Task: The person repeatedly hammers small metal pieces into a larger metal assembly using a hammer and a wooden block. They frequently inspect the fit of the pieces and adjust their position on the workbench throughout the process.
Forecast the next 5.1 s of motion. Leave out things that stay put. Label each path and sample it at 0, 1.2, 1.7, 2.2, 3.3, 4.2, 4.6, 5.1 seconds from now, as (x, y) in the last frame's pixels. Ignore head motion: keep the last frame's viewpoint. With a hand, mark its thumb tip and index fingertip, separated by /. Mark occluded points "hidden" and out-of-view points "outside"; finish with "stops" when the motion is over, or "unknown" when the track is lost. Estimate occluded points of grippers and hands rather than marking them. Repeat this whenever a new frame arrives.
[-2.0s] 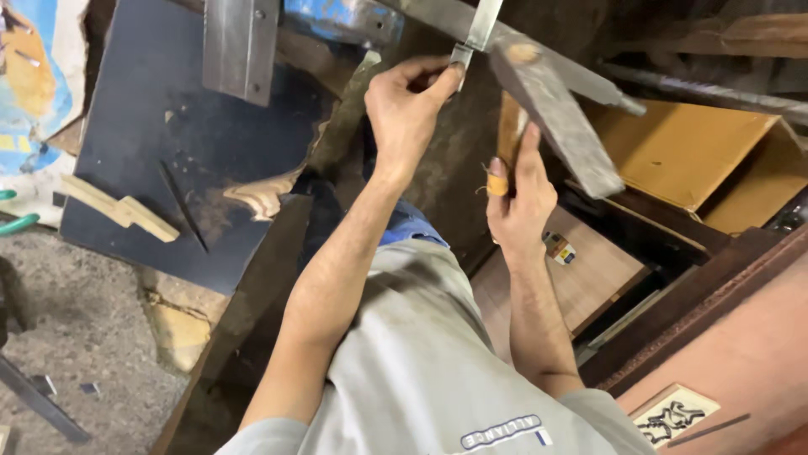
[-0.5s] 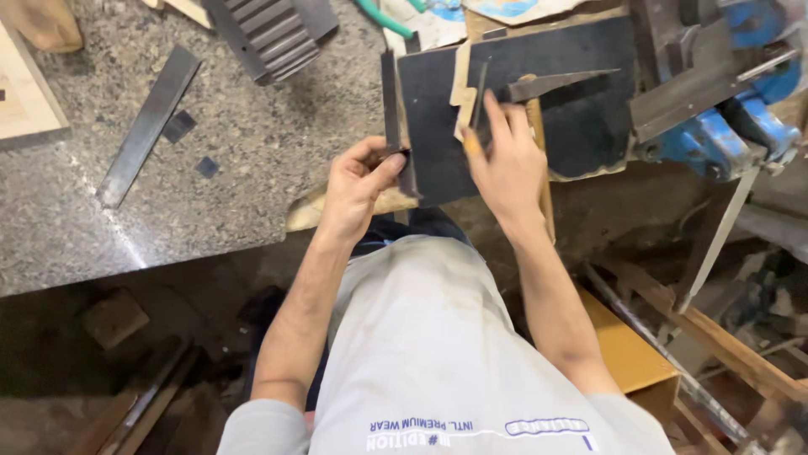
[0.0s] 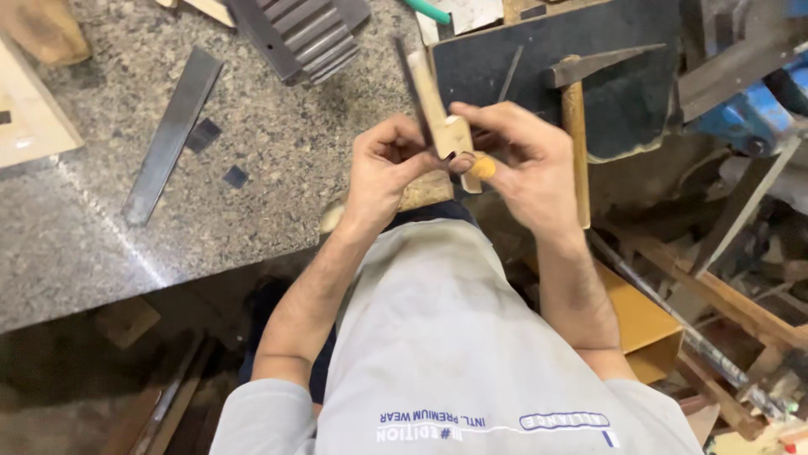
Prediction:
bent metal strip: (417, 99) (380, 127) (378, 130) (381, 127) (449, 150) (454, 160) (437, 144) (446, 106)
stepped wooden template with printed letters: (444, 124) (390, 118) (396, 127) (401, 127) (465, 161) (474, 172) (513, 132) (536, 104)
left hand: (444, 157)/(433, 148) (381, 139)/(363, 109) (378, 131)/(362, 106) (381, 130)/(364, 99) (448, 184)/(438, 147) (459, 199)/(451, 145) (442, 169)/(427, 118) (429, 151)/(431, 117)
right hand: (457, 164)/(466, 109) (400, 126)/(391, 98) (396, 127)/(391, 99) (402, 128)/(395, 99) (471, 173)/(483, 129) (470, 176)/(484, 139) (509, 127)/(523, 100) (460, 143)/(464, 129)

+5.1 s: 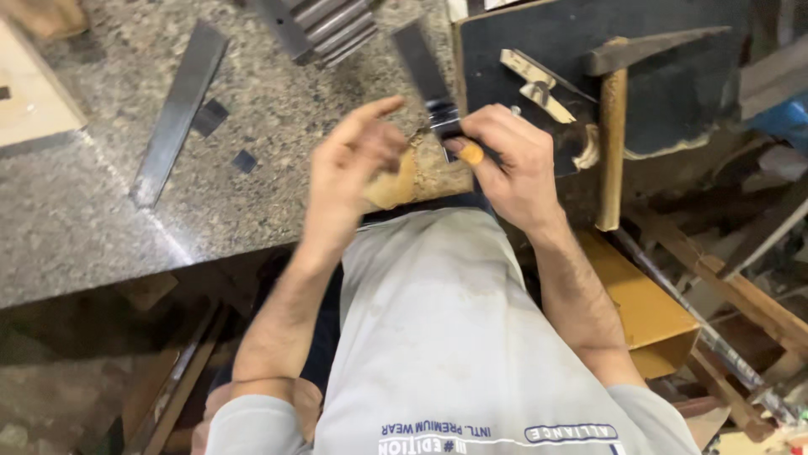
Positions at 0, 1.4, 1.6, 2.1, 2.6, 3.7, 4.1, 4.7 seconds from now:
hammer with wooden handle: (614, 107) (503, 136) (500, 133) (496, 129) (536, 152) (636, 97) (663, 56) (636, 67)
bent metal strip: (432, 95) (347, 34) (347, 37) (345, 32) (343, 27) (348, 45) (370, 135) (502, 179)
left hand: (412, 150)/(414, 109) (365, 71)/(367, 85) (366, 74)/(368, 87) (364, 70)/(368, 80) (360, 69)/(366, 80) (370, 94)/(371, 93) (431, 149)/(433, 148) (472, 169)/(493, 138)
right hand: (449, 137)/(453, 123) (463, 220)/(484, 180) (451, 214)/(464, 174) (461, 217)/(468, 183) (453, 224)/(466, 189) (559, 179)/(606, 148) (611, 137)/(639, 109) (546, 177)/(539, 162)

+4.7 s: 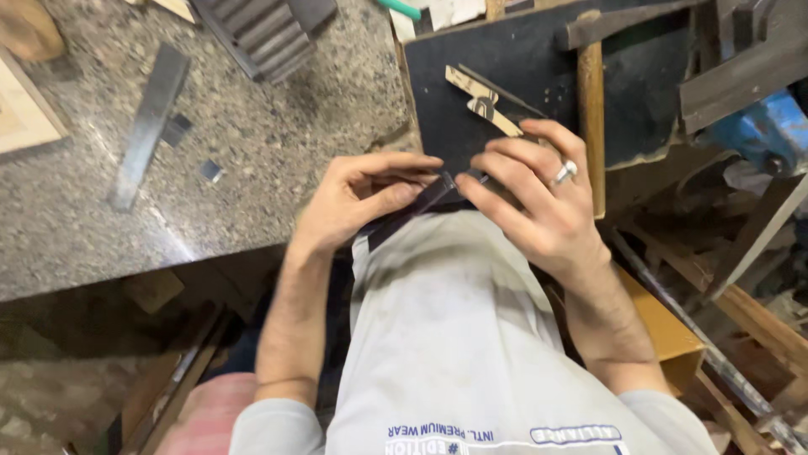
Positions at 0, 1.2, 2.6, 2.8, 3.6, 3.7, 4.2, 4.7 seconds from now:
hammer with wooden handle: (591, 83) (591, 83) (591, 83) (591, 83) (591, 83) (591, 83) (598, 77) (495, 116)
bent metal strip: (436, 192) (416, 148) (418, 162) (419, 161) (410, 147) (380, 130) (295, 73) (286, 58)
stepped wooden template with printed letters: (482, 101) (461, 142) (465, 155) (465, 154) (460, 141) (463, 128) (506, 88) (506, 88)
left hand: (410, 184)/(430, 155) (419, 181)/(401, 129) (409, 195)/(402, 150) (413, 197)/(404, 146) (410, 184)/(386, 130) (391, 161)/(364, 120) (303, 96)/(299, 85) (296, 82)/(301, 98)
right hand: (472, 190)/(462, 176) (444, 169)/(459, 138) (446, 184)/(466, 167) (446, 183)/(466, 166) (452, 168)/(467, 151) (455, 145)/(467, 133) (567, 145)/(602, 127) (456, 215)/(489, 174)

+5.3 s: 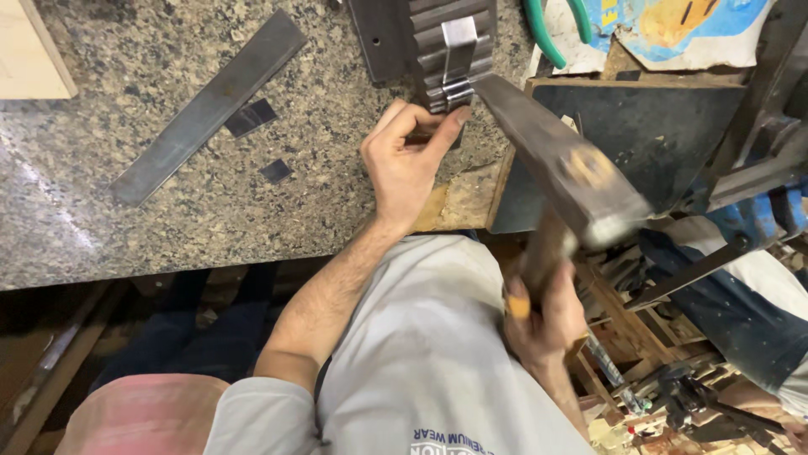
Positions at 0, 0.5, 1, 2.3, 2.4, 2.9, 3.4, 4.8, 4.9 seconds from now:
hammer with wooden handle: (568, 202) (585, 239) (554, 215) (692, 196) stops
bent metal strip: (457, 78) (464, 80) (459, 90) (610, 223) (609, 225) (622, 238) (621, 266) (557, 274) (546, 261)
stepped wooden template with printed letters: (569, 124) (569, 124) (569, 124) (559, 156) (563, 152) (583, 189) (592, 217) (589, 182) (579, 182)
left hand: (461, 118)/(446, 127) (462, 118)/(448, 128) (459, 128)/(445, 135) (602, 255)/(597, 199) (607, 257)/(602, 203) (622, 274)/(632, 226) (623, 300)/(637, 264) (553, 263)/(553, 226) (545, 259)/(551, 226)
right hand: (517, 277)/(572, 265) (509, 278)/(556, 265) (524, 276)/(570, 262) (606, 258)/(632, 245) (607, 261)/(627, 250) (605, 272)/(651, 232) (618, 281)/(653, 262) (619, 237)/(643, 235) (596, 240)/(610, 235)

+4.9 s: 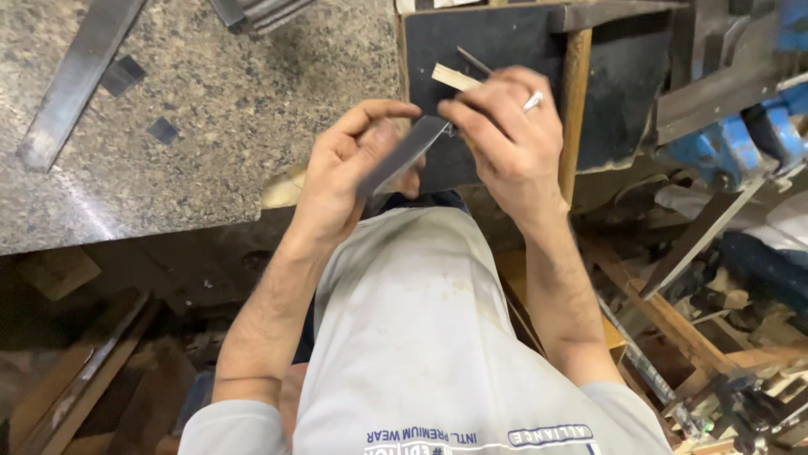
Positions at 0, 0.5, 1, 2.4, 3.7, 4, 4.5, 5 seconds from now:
hammer with wooden handle: (576, 78) (576, 78) (599, 83) (438, 115) (597, 89) stops
bent metal strip: (410, 149) (323, 34) outside outside (350, 113) (448, 141) (429, 95) (444, 94)
stepped wooden template with printed letters: (461, 82) (495, 79) (495, 79) (495, 79) (495, 79) (495, 79) (488, 72) (459, 97)
left hand: (401, 142)/(411, 113) (349, 80)/(354, 63) (332, 30)/(333, 26) (337, 36)/(332, 29) (422, 150)/(432, 143) (420, 126)/(442, 91) (423, 134)/(424, 75) (446, 135)/(439, 69)
right hand: (454, 116)/(450, 98) (508, 111)/(534, 80) (542, 158)/(584, 131) (424, 202)/(454, 166) (459, 175)/(487, 134) (530, 109)/(524, 95) (492, 97)/(509, 55) (453, 120)/(463, 82)

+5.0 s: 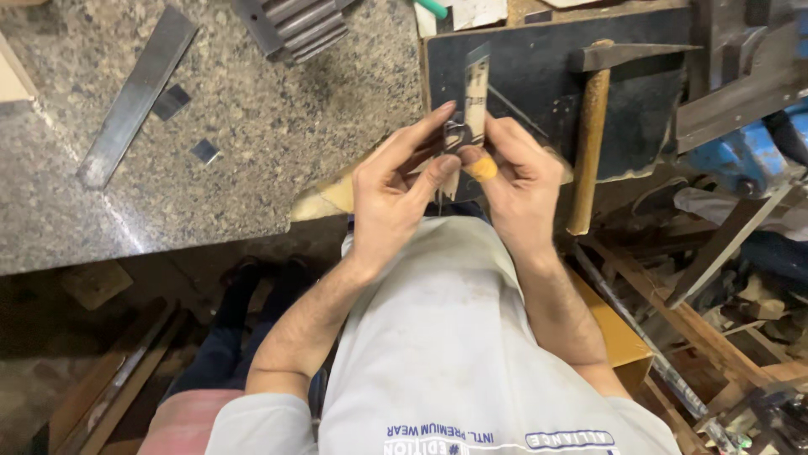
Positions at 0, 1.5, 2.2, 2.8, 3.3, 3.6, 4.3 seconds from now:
bent metal strip: (452, 126) (495, 85) hidden hidden hidden hidden outside
stepped wooden template with printed letters: (466, 126) (503, 92) stops
long steel machine lever: (717, 250) (717, 250) (653, 255) (627, 246) (636, 251) (637, 237) (756, 256)
left hand: (455, 162)/(446, 106) (486, 140)/(481, 94) outside outside outside outside (794, 140)/(799, 98)
right hand: (461, 149)/(469, 115) (540, 150)/(564, 117) (657, 314)/(668, 309) (640, 301)/(647, 301) (647, 301)/(658, 296) (641, 291)/(650, 291) (713, 207)/(765, 177)

